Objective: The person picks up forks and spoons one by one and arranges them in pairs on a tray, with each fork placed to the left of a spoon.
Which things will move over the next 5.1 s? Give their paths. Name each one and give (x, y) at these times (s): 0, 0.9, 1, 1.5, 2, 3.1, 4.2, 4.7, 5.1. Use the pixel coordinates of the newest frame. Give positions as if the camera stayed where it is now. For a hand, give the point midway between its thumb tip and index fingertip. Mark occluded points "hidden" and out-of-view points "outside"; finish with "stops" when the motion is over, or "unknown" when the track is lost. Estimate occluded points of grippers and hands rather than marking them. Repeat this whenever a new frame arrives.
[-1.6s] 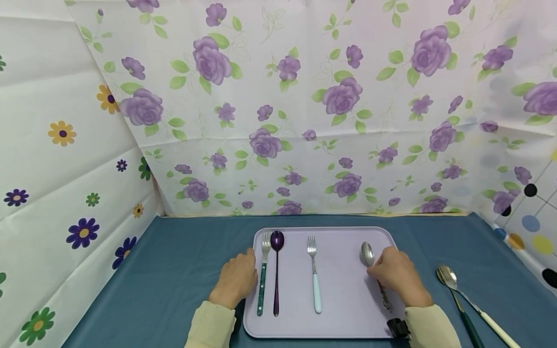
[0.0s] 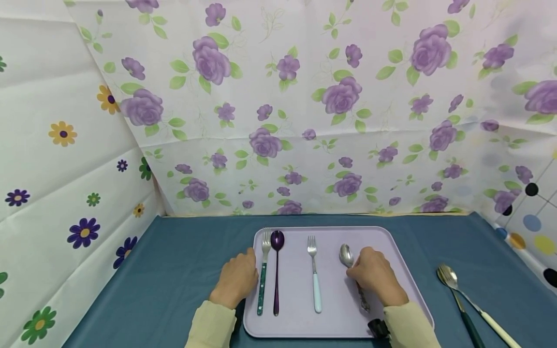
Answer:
ornate silver spoon: (356, 280) (353, 280) (353, 280) (354, 280) (347, 278) (332, 275) (327, 276) stops
right hand: (349, 272) (348, 276) (349, 278) (353, 286) (345, 284) (329, 282) (323, 280) (322, 278) (323, 282)

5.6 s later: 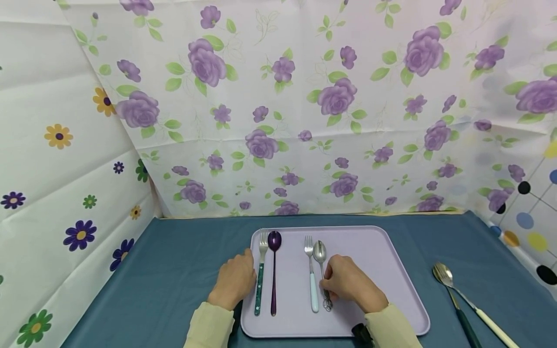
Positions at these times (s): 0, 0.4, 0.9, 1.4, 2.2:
right hand: (319, 282) (322, 281) (335, 284) (347, 281) (371, 275)

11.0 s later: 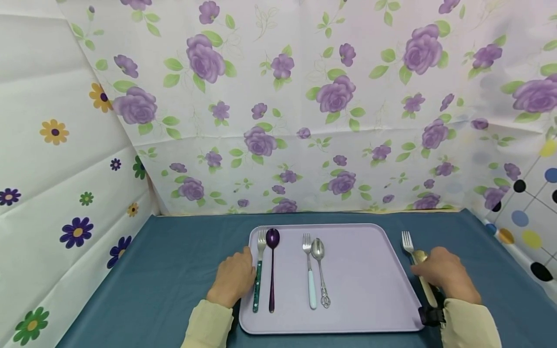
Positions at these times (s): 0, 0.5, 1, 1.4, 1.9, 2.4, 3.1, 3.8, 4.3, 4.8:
cream-handled fork: (419, 269) (409, 266) (399, 264) (393, 264) (385, 264) (377, 265) (367, 266) (361, 267) (355, 268) (353, 270)
right hand: (414, 266) (405, 265) (396, 268) (389, 269) (379, 267) (372, 267) (364, 269) (357, 270) (351, 271) (350, 271)

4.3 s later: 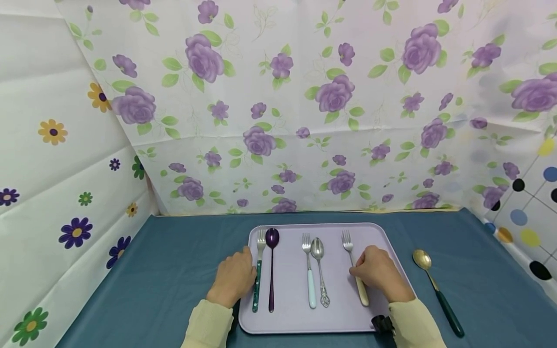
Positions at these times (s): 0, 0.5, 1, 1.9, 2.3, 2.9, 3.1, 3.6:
right hand: (351, 270) (349, 270) (347, 270) (347, 270) (348, 269) (362, 266) (369, 264) (384, 263)

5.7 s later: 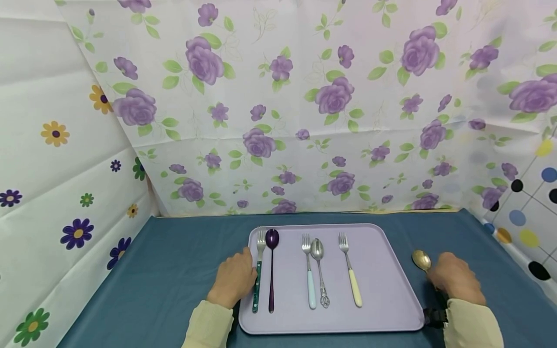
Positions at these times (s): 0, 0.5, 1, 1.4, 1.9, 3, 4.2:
gold spoon with green handle: (437, 291) (436, 291) (435, 291) (433, 289) (427, 287) (415, 279) (404, 276)

